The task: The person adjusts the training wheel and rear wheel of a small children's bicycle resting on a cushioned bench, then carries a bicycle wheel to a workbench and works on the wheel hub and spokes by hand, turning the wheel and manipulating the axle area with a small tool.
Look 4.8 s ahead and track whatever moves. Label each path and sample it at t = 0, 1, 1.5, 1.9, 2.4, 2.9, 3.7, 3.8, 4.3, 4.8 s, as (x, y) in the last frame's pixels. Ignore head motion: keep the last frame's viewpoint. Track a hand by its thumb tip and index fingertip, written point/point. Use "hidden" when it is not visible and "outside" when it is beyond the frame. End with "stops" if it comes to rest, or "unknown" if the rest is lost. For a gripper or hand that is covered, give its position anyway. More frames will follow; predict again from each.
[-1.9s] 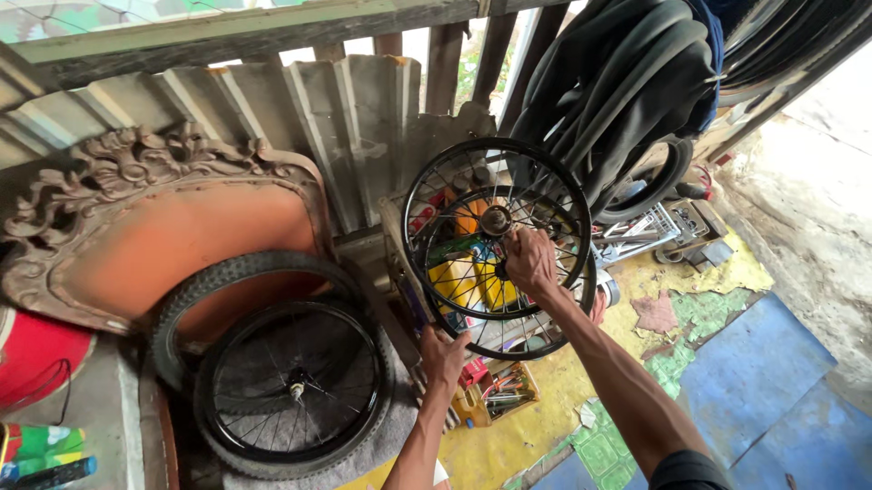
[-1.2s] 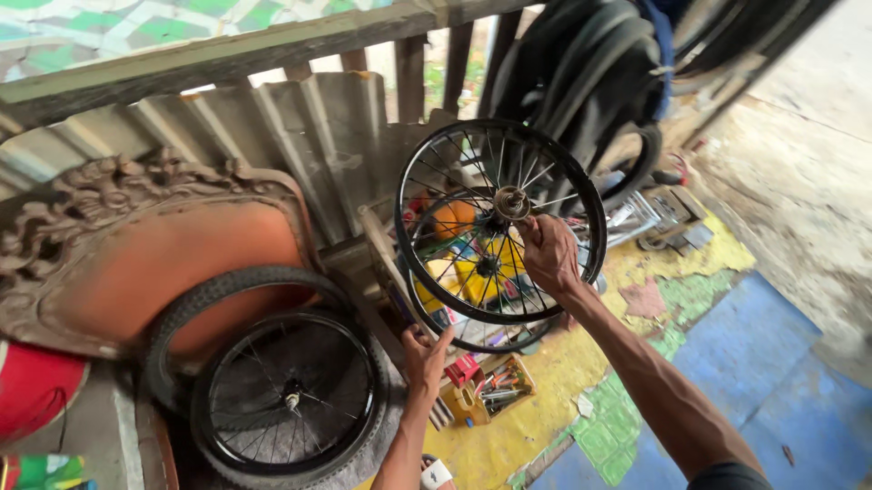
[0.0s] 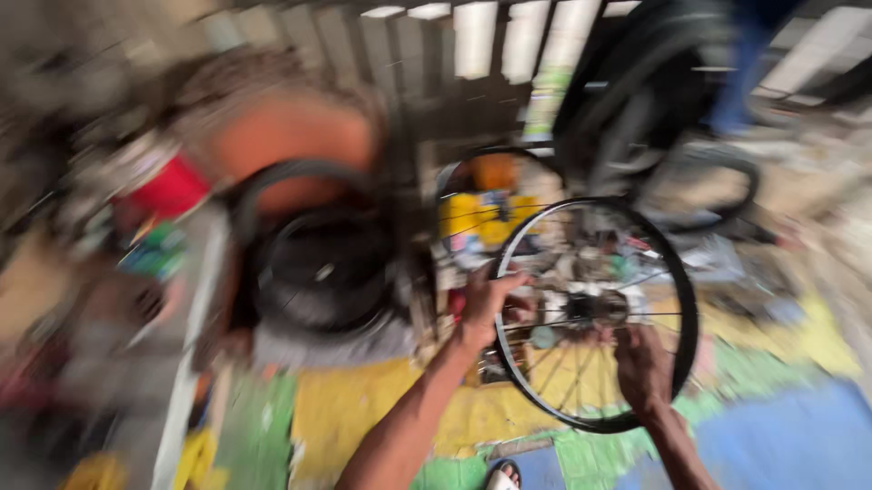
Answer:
small black spoked wheel with sprocket: (594, 313) (482, 241) (431, 227) (245, 401) outside outside outside outside outside outside
yellow cloth: hidden outside outside outside outside outside (321, 408) (364, 373) (417, 290) (417, 290)
left hand: (519, 274)/(516, 269) (304, 337)/(320, 331) (318, 300)/(333, 304) (167, 469)/(151, 487) outside outside outside outside outside outside
right hand: (621, 337)/(622, 336) (503, 245)/(507, 249) (444, 232)/(454, 234) (287, 379)/(288, 372) outside/(129, 479) outside (303, 423)/(298, 417) (341, 386)/(342, 384) (320, 360)/(319, 352) outside

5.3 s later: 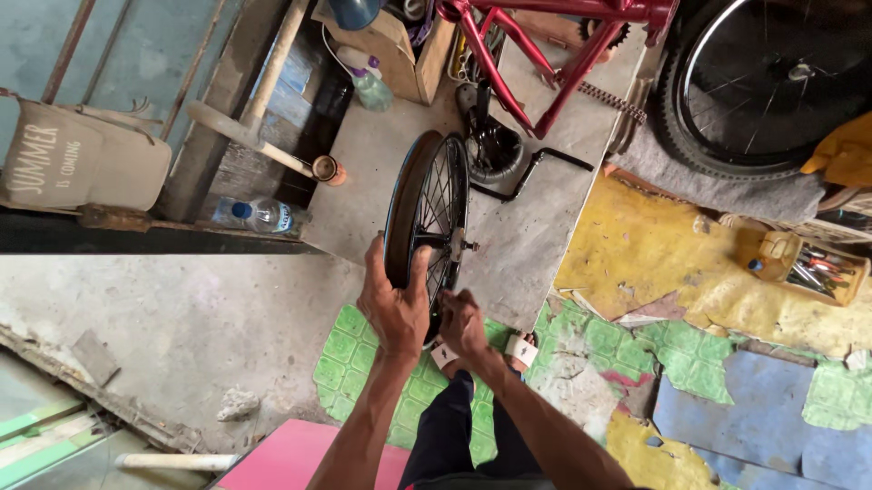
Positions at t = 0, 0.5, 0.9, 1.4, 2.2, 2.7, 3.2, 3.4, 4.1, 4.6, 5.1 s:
small black spoked wheel with sprocket: (428, 238) (429, 242) (422, 244) (411, 243) (413, 251) (418, 247) (424, 255) (425, 256) (430, 258) (429, 259) (417, 255)
small reddish-brown rag: hidden (430, 336) (426, 359) (413, 360) (442, 278) (447, 273) (462, 286) (454, 307) (421, 383) (437, 223) (397, 326)
left hand: (427, 250)/(386, 234) (423, 266)/(387, 249) (410, 272)/(377, 253) (395, 265)/(364, 249) (411, 287)/(367, 272) (410, 215)/(386, 220) (420, 239)/(392, 240) (422, 240)/(393, 243) (429, 243)/(399, 240) (400, 230)/(402, 235) (374, 224)/(381, 235)
right hand: (447, 301)/(439, 292) (450, 338)/(441, 333) (439, 340)/(424, 333) (421, 351)/(415, 337) (440, 285)/(445, 277) (446, 281)/(443, 272) (462, 288)/(453, 277) (456, 308)/(448, 307) (427, 356)/(420, 346) (439, 221)/(431, 210) (411, 327)/(410, 314)

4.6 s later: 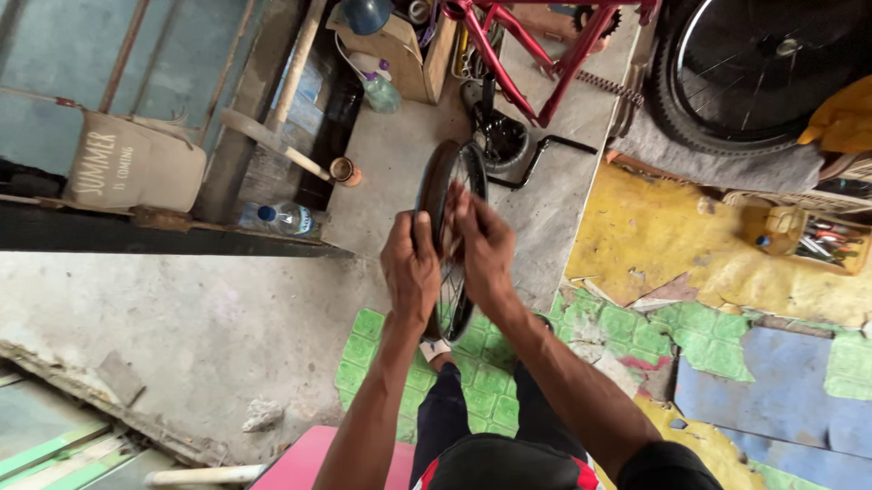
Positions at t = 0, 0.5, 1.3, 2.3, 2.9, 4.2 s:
small reddish-brown rag: (455, 207) (424, 307) (442, 309) (484, 265) (460, 241) (464, 170)
left hand: (423, 215)/(424, 221) (396, 211)/(403, 222) (400, 199)/(405, 215) (415, 197)/(418, 211) (427, 204)/(428, 215) (434, 226)/(436, 236)
right hand: (458, 204)/(449, 196) (437, 308)/(436, 294) (450, 315)/(442, 310) (488, 256)/(482, 260) (467, 243)/(460, 227) (465, 175)/(457, 169)

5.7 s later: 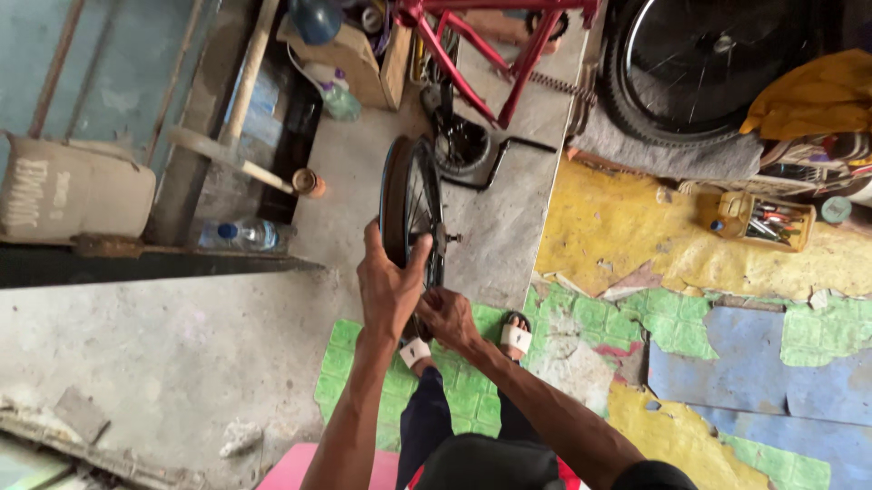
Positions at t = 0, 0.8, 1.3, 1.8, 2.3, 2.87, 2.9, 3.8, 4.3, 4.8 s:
small reddish-brown rag: (425, 316) (447, 149) (451, 188) (455, 250) (436, 323) (420, 341) (423, 332) (431, 327) (452, 194) (440, 196)
left hand: (421, 238)/(391, 217) (400, 208)/(366, 178) (403, 204)/(367, 173) (409, 210)/(373, 177) (421, 217)/(383, 184) (419, 219)/(384, 185) (419, 219)/(384, 186) (412, 229)/(364, 195) (400, 215)/(365, 179) (404, 213)/(367, 172)
right hand: (422, 304)/(432, 313) (450, 174)/(449, 155) (446, 203)/(439, 190) (441, 265)/(450, 266) (441, 311)/(433, 314) (430, 317)/(418, 310) (431, 312)/(419, 303) (421, 285)/(417, 303) (455, 202)/(454, 192) (436, 204)/(435, 187)

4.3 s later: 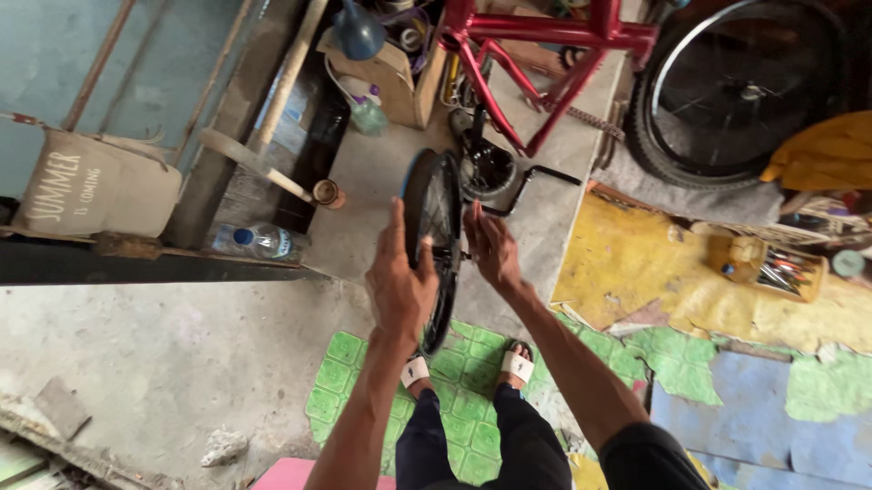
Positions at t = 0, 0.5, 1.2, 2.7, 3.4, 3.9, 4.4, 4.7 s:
small black spoked wheel with sprocket: (433, 250) (431, 245) (444, 243) (440, 254) (421, 248) stops
small reddish-brown rag: (473, 218) (460, 218) (445, 334) (421, 340) (459, 214) (453, 280) (428, 341) (436, 313)
left hand: (426, 237)/(395, 197) (430, 236)/(398, 191) (445, 235)/(414, 192) (429, 245)/(417, 197) (411, 228)/(397, 188) (404, 230)/(387, 192) (412, 228)/(395, 190) (406, 231)/(388, 195)
right hand: (475, 226)/(475, 216) (455, 226)/(456, 209) (437, 329)/(438, 331) (444, 311)/(426, 314) (451, 230)/(446, 208) (442, 279)/(446, 297) (443, 328)/(432, 327) (433, 298)/(440, 311)

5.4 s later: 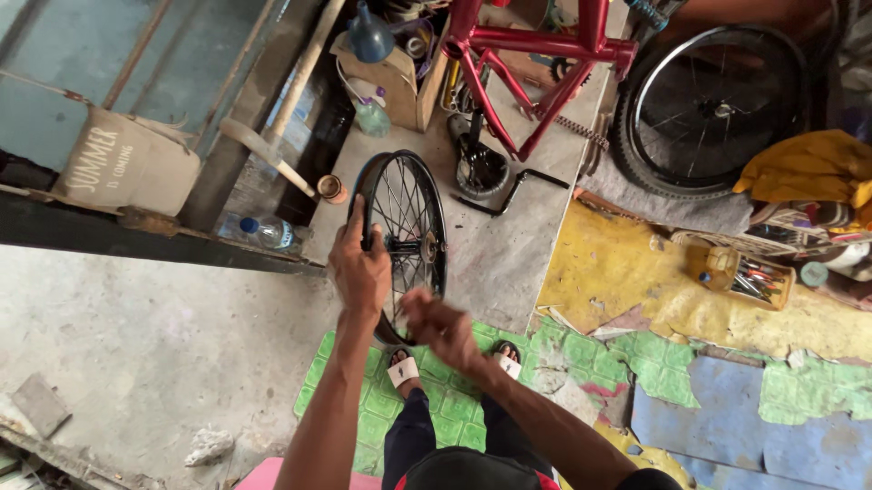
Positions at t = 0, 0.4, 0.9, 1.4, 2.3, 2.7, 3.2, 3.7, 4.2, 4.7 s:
small black spoked wheel with sprocket: (401, 246) (402, 248) (407, 250) (414, 254) (419, 254) (421, 248) (464, 240) (454, 219) (423, 220) (406, 225)
small reddish-brown rag: (414, 306) (420, 316) (436, 275) (445, 259) (467, 248) (458, 297) (520, 207) (482, 275) (455, 246) (420, 284)
left hand: (377, 227)/(359, 195) (380, 231)/(362, 199) (386, 236)/(369, 201) (391, 247)/(377, 211) (427, 238)/(389, 205) (444, 232)/(417, 196) (456, 259)/(434, 222) (450, 237)/(415, 229) (426, 214)/(396, 217) (399, 212)/(373, 222)
right hand: (424, 311)/(414, 309) (422, 302)/(425, 320) (428, 266)/(427, 266) (440, 229)/(434, 231) (482, 242)/(472, 238) (460, 297)/(460, 281) (518, 225)/(517, 214) (486, 265)/(483, 259) (437, 247)/(440, 230) (418, 289)/(412, 282)

